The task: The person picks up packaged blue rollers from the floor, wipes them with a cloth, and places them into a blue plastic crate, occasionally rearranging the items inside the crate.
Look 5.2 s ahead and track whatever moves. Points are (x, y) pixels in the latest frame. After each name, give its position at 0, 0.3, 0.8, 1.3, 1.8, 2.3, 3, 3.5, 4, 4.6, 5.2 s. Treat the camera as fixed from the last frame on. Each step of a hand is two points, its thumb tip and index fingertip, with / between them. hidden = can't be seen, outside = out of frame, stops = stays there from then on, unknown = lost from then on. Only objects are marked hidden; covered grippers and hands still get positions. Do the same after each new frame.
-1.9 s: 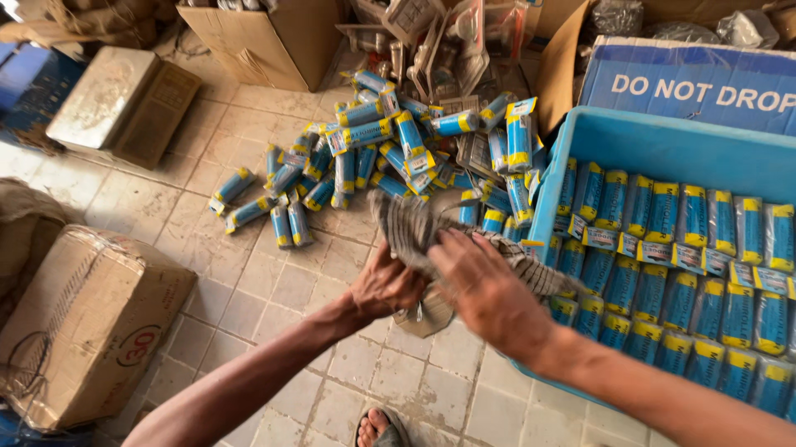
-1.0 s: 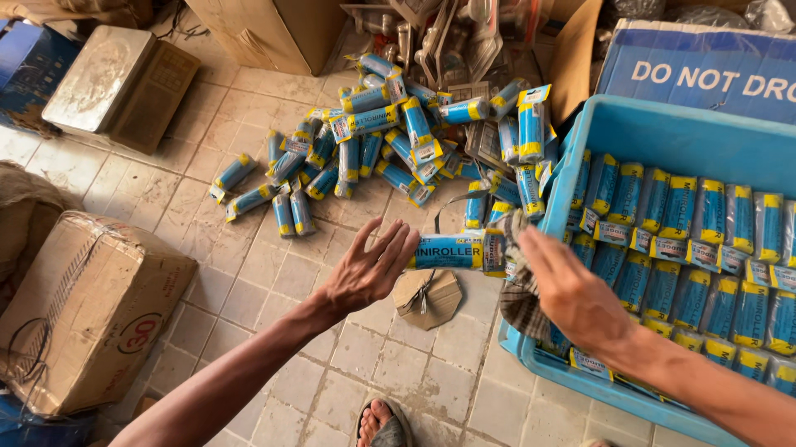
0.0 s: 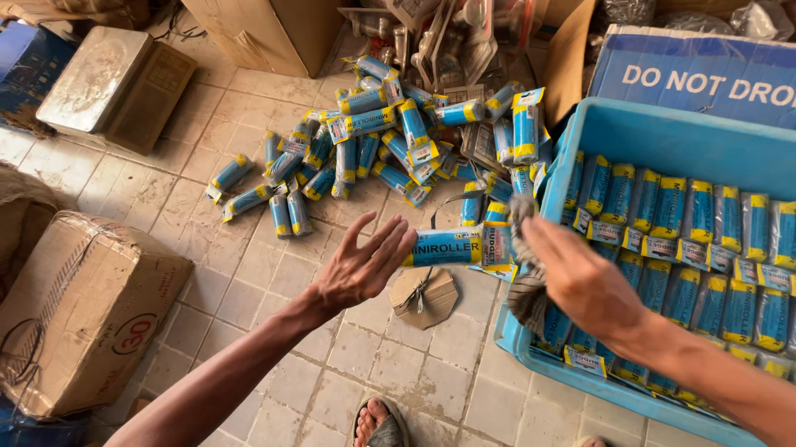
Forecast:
checked grey cloth: (527, 273) (493, 255) (487, 247) (527, 307) (524, 304) (601, 268) (532, 222) (541, 231) (527, 229) (499, 250) (513, 243)
packaged blue roller: (450, 247) (442, 253) (429, 262) (462, 257) (449, 260) (464, 237) (451, 242) (459, 252) (453, 254) (447, 260) (440, 266)
left hand: (395, 249)/(415, 233) (423, 265)/(437, 257) (419, 258)/(439, 241) (432, 265)/(437, 231) (444, 270)/(457, 238) (412, 239)/(423, 221) (412, 257)/(417, 231) (415, 256)/(431, 240) (409, 260)/(425, 243) (415, 257)/(424, 248) (423, 272)/(436, 249)
right hand: (550, 254)/(526, 230) (477, 290)/(442, 274) (487, 284)/(457, 268) (520, 287)/(487, 242) (507, 264)/(494, 248) (568, 224)/(557, 222) (523, 247)/(505, 217) (523, 259)/(498, 226) (547, 238)/(531, 206) (500, 284)/(448, 271) (483, 279)/(447, 262)

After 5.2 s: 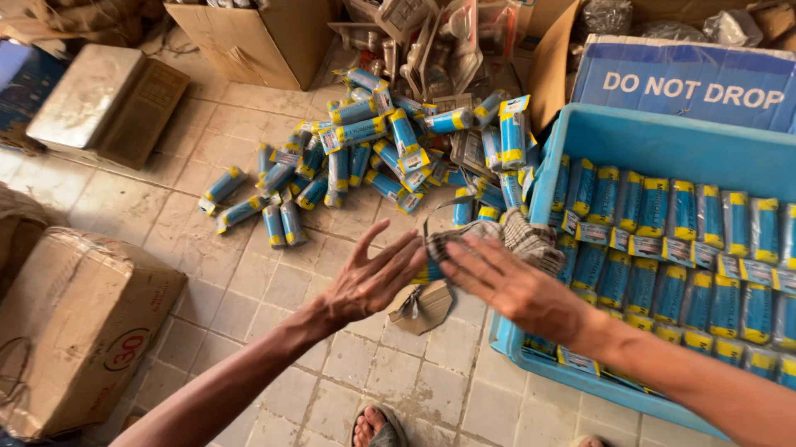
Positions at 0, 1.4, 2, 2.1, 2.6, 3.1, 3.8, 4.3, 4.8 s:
checked grey cloth: (504, 243) (506, 332) (518, 311) stops
packaged blue roller: (433, 267) (486, 289) (611, 247) (589, 251) (546, 235) (541, 237) (545, 230) (544, 240) hidden
left hand: (416, 273)/(429, 251) (458, 308)/(469, 273) (625, 220)/(630, 196) (604, 232)/(605, 211) (554, 266)/(557, 245) (539, 264)/(540, 254) (546, 273)/(545, 254) (447, 258)/(455, 254) (391, 203)/(402, 183)
right hand: (475, 279)/(440, 263) (506, 307)/(491, 277) (599, 256)/(619, 237) (578, 257)/(592, 244) (536, 268)/(537, 253) (534, 262)/(532, 259) (542, 282)/(545, 247) (567, 239)/(569, 234) (445, 213)/(445, 200)

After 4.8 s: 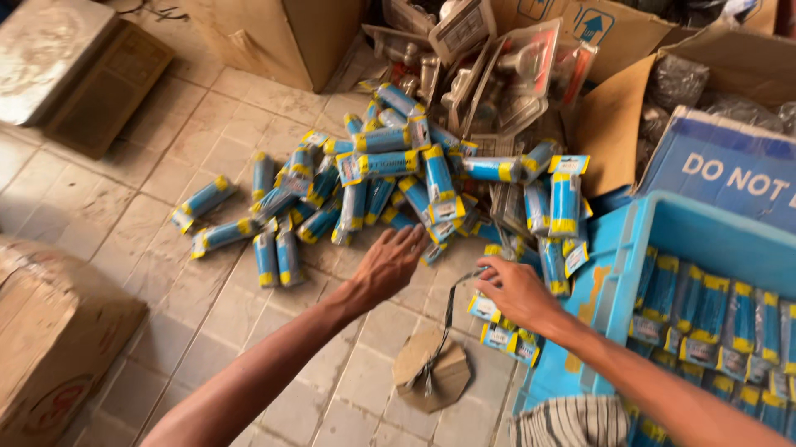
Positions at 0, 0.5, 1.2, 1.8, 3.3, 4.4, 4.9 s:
checked grey cloth: (572, 425) (572, 425) (572, 425) (572, 425) (631, 362) (605, 370) (586, 352)
packaged blue roller: (439, 178) (442, 195) (502, 262) (590, 399) (561, 401) (571, 416) (574, 417)
left hand: (412, 257)/(429, 238) (422, 187)/(447, 165) (459, 271)/(472, 242) (519, 395)/(540, 372) (486, 367)/(506, 345) (502, 388)/(520, 360) (506, 395)/(521, 363)
right hand: (478, 284)/(477, 265) (439, 218)/(442, 240) (552, 271)/(551, 237) (586, 356)/(559, 374) (654, 384)/(660, 358) (646, 406)/(621, 368) (625, 405)/(607, 374)

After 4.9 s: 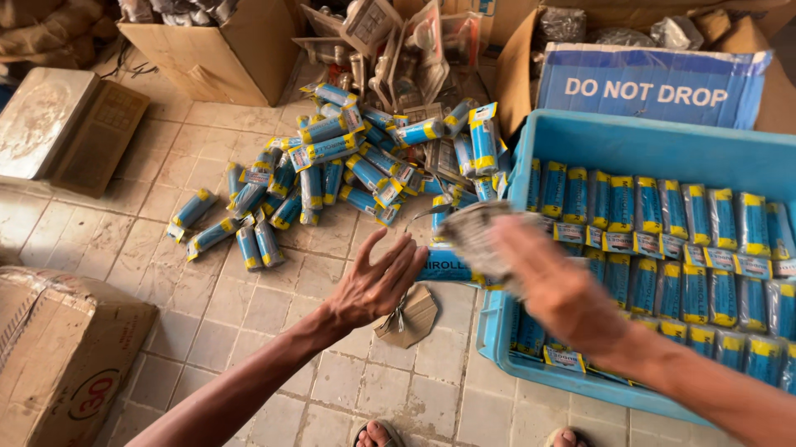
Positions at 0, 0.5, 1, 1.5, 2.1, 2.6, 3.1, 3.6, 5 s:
checked grey cloth: (488, 242) (482, 262) (493, 264) (521, 312) (518, 316) (439, 249) (525, 224) (477, 237) (500, 190)
packaged blue roller: (448, 264) (440, 262) (433, 260) (456, 267) (463, 273) (455, 262) (448, 251) (446, 269) (464, 272)
left hand: (414, 275)/(425, 251) (422, 276)/(430, 263) (423, 266)/(431, 262) (428, 277)/(436, 249) (413, 275)/(435, 258) (412, 267)/(427, 265) (403, 252)/(414, 240) (410, 269)/(431, 257) (421, 275)/(437, 257)
right hand: (516, 270)/(493, 247) (491, 290)/(447, 264) (489, 305)/(449, 277) (508, 290)/(477, 246) (504, 283)/(509, 297) (485, 291)/(428, 266) (537, 250)/(523, 233) (513, 273)/(468, 247) (554, 237)/(522, 205)

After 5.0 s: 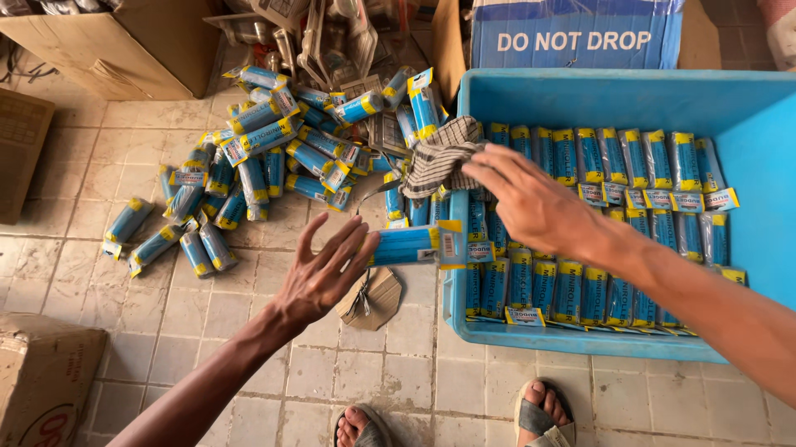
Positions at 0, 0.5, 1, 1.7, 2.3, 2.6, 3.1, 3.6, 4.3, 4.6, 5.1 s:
checked grey cloth: (445, 156) (463, 162) stops
packaged blue roller: (410, 246) (501, 232) (512, 238) (505, 221) (497, 220) (491, 224) (498, 213) (498, 213) hidden hidden hidden
left hand: (369, 255)/(381, 234) (485, 239)/(489, 190) (481, 231)/(485, 233) (488, 238)/(494, 208) (481, 247)/(491, 218) (474, 261)/(481, 229) (489, 243)/(490, 225) (415, 302)/(428, 281) (298, 274)/(301, 256) (259, 218)/(247, 195) (277, 226)/(254, 190)
right hand: (499, 197)/(464, 169) (503, 255)/(501, 216) (513, 238)/(510, 238) (499, 225)/(498, 223) (505, 224)/(507, 195) (500, 237)/(487, 214) (507, 226)/(504, 196) (511, 308)/(505, 274) (362, 254)/(349, 240) (281, 216)/(270, 197) (253, 186)/(281, 187)

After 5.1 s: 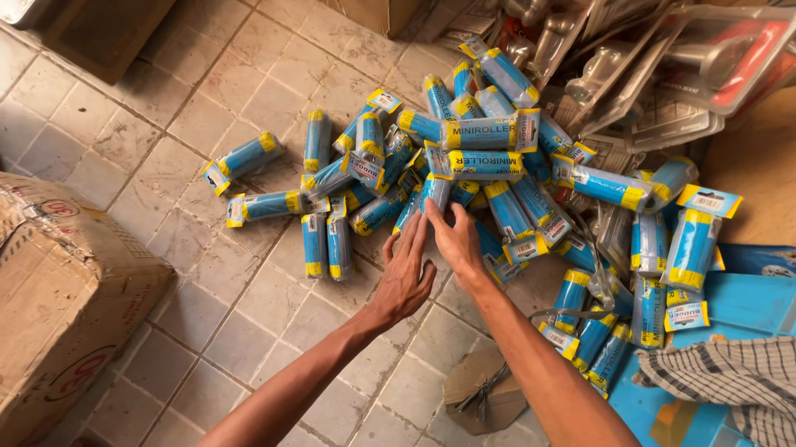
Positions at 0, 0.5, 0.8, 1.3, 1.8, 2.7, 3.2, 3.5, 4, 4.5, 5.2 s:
checked grey cloth: (734, 385) (734, 385) (734, 385) (754, 345) outside outside outside outside outside outside outside
packaged blue roller: (433, 199) (497, 294) (618, 395) (677, 446) outside outside outside outside outside outside hidden
left hand: (428, 266)/(428, 214) (469, 343)/(463, 299) (535, 393)/(588, 381) (589, 414)/(663, 427) outside outside outside outside outside outside outside
right hand: (426, 204)/(441, 207) (466, 301)/(462, 285) (586, 409)/(568, 366) (751, 382)/(770, 370) outside outside outside outside outside outside outside

